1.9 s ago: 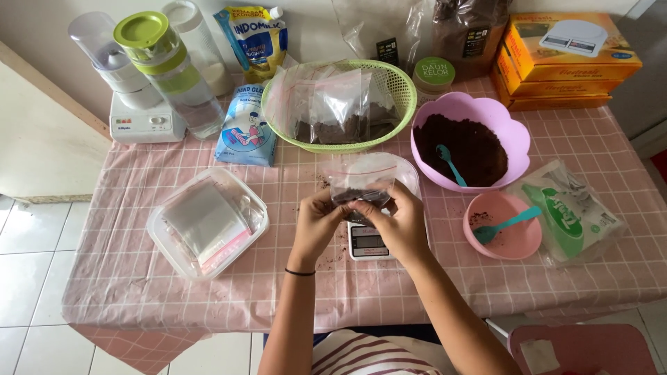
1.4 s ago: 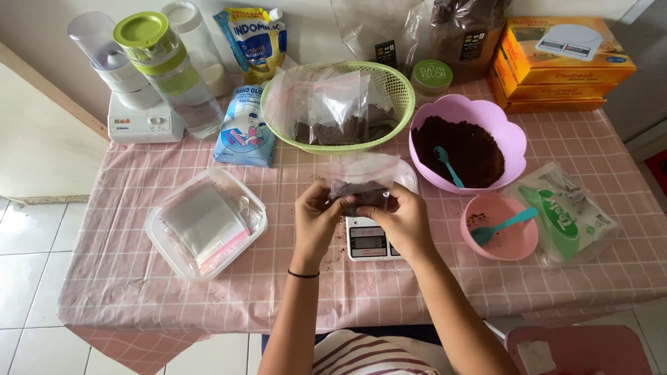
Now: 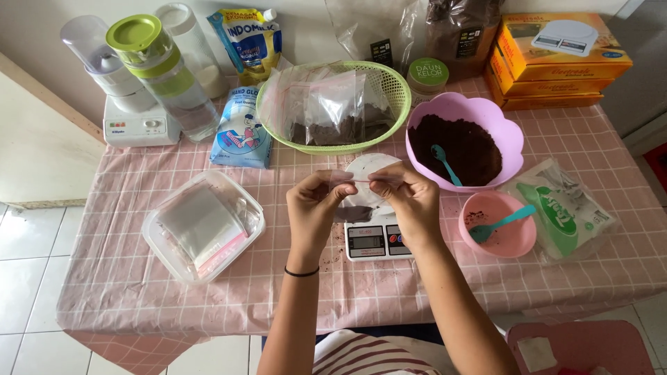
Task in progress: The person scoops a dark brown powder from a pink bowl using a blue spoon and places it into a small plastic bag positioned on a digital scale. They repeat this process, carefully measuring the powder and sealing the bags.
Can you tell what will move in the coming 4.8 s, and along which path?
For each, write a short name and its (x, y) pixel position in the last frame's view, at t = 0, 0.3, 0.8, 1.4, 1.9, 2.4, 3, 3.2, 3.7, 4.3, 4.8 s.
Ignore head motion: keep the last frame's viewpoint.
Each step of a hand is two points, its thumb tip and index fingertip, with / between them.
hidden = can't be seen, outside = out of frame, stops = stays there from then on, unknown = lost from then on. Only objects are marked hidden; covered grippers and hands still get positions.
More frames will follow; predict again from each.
left hand: (357, 186)/(349, 179) (352, 179)/(348, 176) (352, 179)/(350, 180) (356, 180)/(353, 180) (354, 182)/(350, 176) (365, 187)/(362, 182) (358, 183)/(358, 184) (354, 181)/(359, 188) (352, 182)/(347, 167) (344, 189)/(342, 165) (367, 197)/(350, 159)
right hand: (369, 182)/(371, 179) (362, 183)/(364, 182) (365, 181)/(368, 183) (369, 181)/(369, 182) (366, 185)/(369, 182) (372, 180)/(375, 184) (362, 185)/(367, 187) (360, 188)/(366, 190) (381, 182)/(387, 188) (380, 185)/(386, 191) (368, 195)/(373, 197)

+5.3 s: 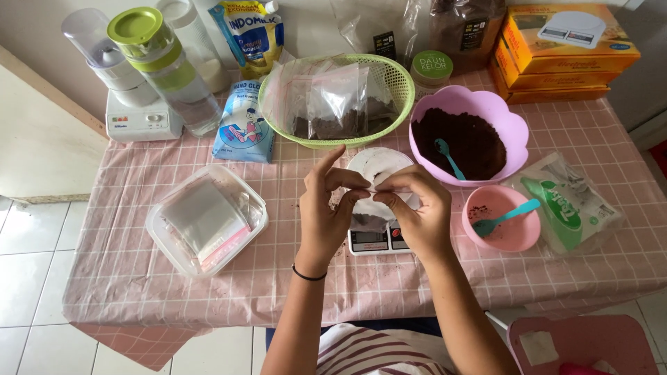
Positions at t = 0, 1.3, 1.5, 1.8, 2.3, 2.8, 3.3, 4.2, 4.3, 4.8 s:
small zip bag of brown powder: (368, 211) (370, 214) (370, 206) (372, 209) (372, 210) (368, 210) (368, 212) (312, 94) (314, 102) (317, 104)
left hand: (365, 187)/(339, 145) (365, 193)/(334, 153) (364, 198)/(329, 149) (353, 190)/(312, 145) (391, 210)/(348, 149) (357, 197)/(333, 155) (364, 201)/(372, 195) (290, 76)/(301, 73) (292, 78)/(293, 74) (295, 95)/(276, 66)
right hand: (369, 190)/(376, 187) (388, 184)/(393, 192) (389, 186)/(392, 191) (393, 184)/(395, 192) (385, 189)/(388, 201) (366, 199)/(367, 199) (383, 187)/(379, 184) (459, 168)/(461, 160) (467, 162)/(470, 154) (470, 176)/(469, 176)

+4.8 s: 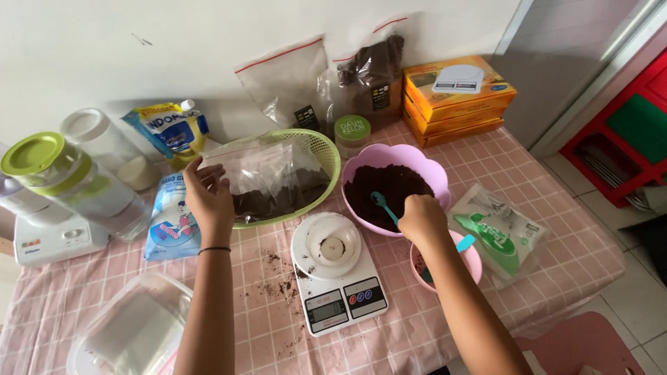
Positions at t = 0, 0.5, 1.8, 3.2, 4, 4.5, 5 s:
small blue plastic spoon: (388, 208) (387, 208) (417, 200) (410, 163) (368, 182) (396, 153) (417, 199)
left hand: (224, 182)/(198, 160) (234, 184)/(210, 165) (299, 280)/(283, 246) (307, 300)/(292, 266) (309, 288)/(300, 269) (303, 282)/(297, 268) (302, 281)/(298, 265)
right hand: (410, 222)/(409, 221) (410, 217)/(410, 217) (437, 196)/(423, 196) (423, 153)/(416, 153) (367, 173)/(366, 180) (419, 144)/(403, 146) (442, 191)/(427, 193)

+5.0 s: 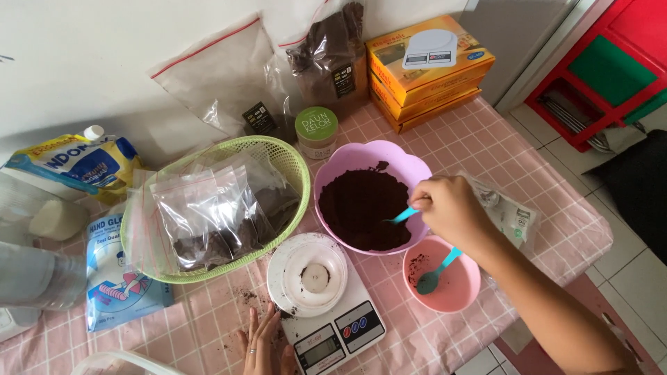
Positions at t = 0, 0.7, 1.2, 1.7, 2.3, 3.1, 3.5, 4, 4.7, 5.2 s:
small blue plastic spoon: (404, 215) (355, 206) (408, 177) (401, 216) (384, 217) (391, 227) (385, 218) (391, 220) (346, 261) (345, 263)
left hand: (286, 340)/(279, 316) (334, 331)/(329, 312) (316, 324)/(316, 307) (315, 328)/(317, 311) (315, 328)/(320, 317) (310, 336)/(317, 333) (309, 346)/(312, 332) (291, 350)/(298, 339) (283, 348)/(289, 339) (282, 349)/(287, 341)
right hand: (432, 203)/(415, 208) (382, 189)/(368, 199) (431, 171)/(425, 174) (426, 211)/(419, 216) (405, 213)/(405, 216) (404, 219)/(405, 220) (408, 213)/(405, 214) (416, 215)/(415, 216) (370, 252)/(369, 251) (366, 252)/(363, 252)

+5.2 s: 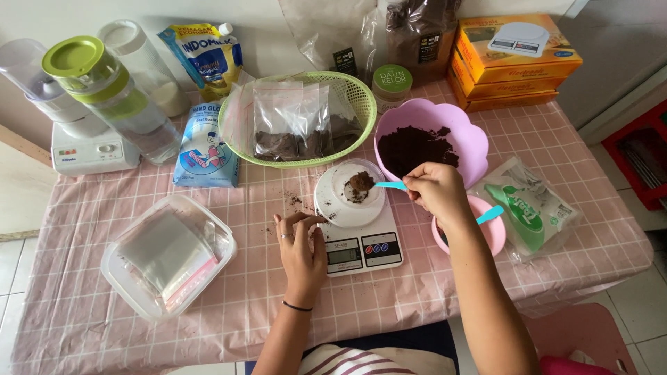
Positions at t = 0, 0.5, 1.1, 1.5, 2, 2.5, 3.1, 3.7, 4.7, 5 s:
small blue plastic spoon: (386, 184) (384, 183) (383, 179) (372, 181) (431, 146) (422, 159) (421, 161) (431, 148) (384, 178) (381, 178)
left hand: (315, 231)/(322, 222) (306, 227)/(312, 219) (287, 225)/(298, 219) (281, 233)/(299, 219) (293, 225)/(302, 222) (292, 225)/(302, 221) (298, 225)/(306, 221) (302, 225)/(311, 225) (293, 226)/(306, 226) (294, 225)/(307, 226)
right hand: (406, 179)/(404, 180) (403, 180)/(401, 179) (403, 178)/(400, 178) (394, 177)/(393, 176) (453, 152)/(457, 156) (434, 172)/(436, 167) (433, 162)/(435, 164) (451, 151)/(457, 152) (404, 177)/(405, 176) (400, 179)/(401, 177)

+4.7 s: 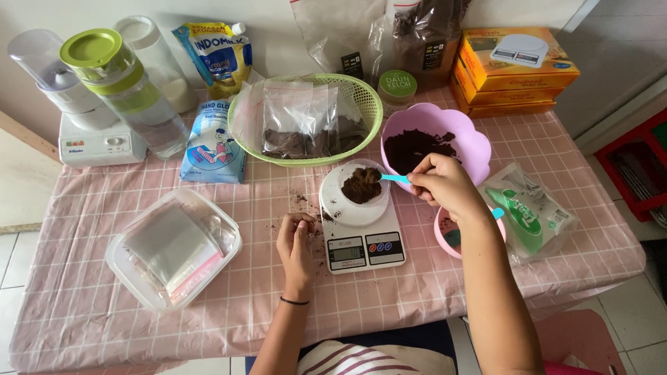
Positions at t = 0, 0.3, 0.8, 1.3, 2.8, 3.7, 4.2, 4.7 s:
small blue plastic spoon: (391, 177) (388, 177) (386, 176) (390, 176) (417, 164) (427, 149) (394, 175) (393, 180)
right hand: (410, 177)/(411, 176) (406, 178)/(407, 176) (407, 178)/(407, 177) (411, 181)/(410, 176) (432, 167)/(433, 166) (454, 153)/(456, 155) (416, 175)/(416, 177) (411, 181)/(411, 184)

